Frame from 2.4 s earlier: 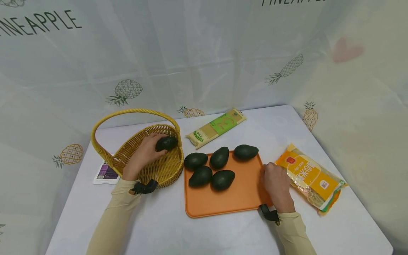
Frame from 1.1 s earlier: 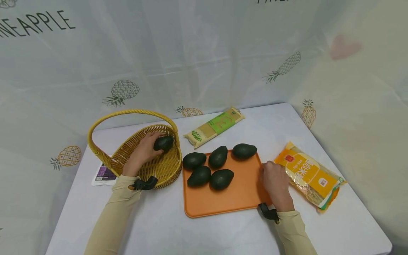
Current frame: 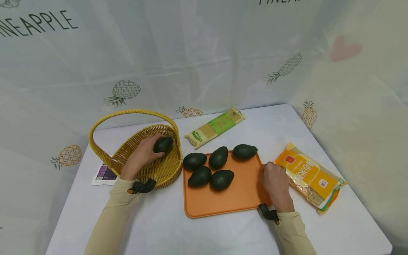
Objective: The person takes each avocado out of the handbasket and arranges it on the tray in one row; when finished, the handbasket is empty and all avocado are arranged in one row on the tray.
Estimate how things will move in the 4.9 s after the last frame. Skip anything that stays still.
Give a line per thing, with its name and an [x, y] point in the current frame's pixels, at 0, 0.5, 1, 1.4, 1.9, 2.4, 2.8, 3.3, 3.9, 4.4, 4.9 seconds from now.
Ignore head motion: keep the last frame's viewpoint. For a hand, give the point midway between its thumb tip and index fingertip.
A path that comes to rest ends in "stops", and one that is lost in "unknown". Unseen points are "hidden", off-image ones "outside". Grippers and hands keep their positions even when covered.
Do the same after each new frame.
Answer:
dark green avocado: [163, 145] [162, 145] [162, 146] [161, 146] [161, 147] [164, 148] [167, 150] [174, 151] [178, 152] [186, 153] [192, 155]
left hand: [164, 146] [163, 145] [162, 146] [163, 147] [162, 147] [166, 149] [169, 151] [175, 154] [180, 155] [189, 156] [196, 158]

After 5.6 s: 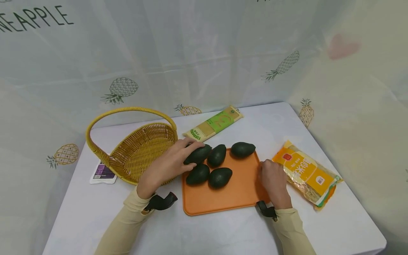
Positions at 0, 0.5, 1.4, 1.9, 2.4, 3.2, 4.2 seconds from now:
dark green avocado: [198, 155] [208, 159] [229, 164] [233, 166] [243, 167] [247, 176] [246, 169]
left hand: [202, 158] [211, 162] [233, 167] [237, 169] [246, 170] [250, 175] [237, 173]

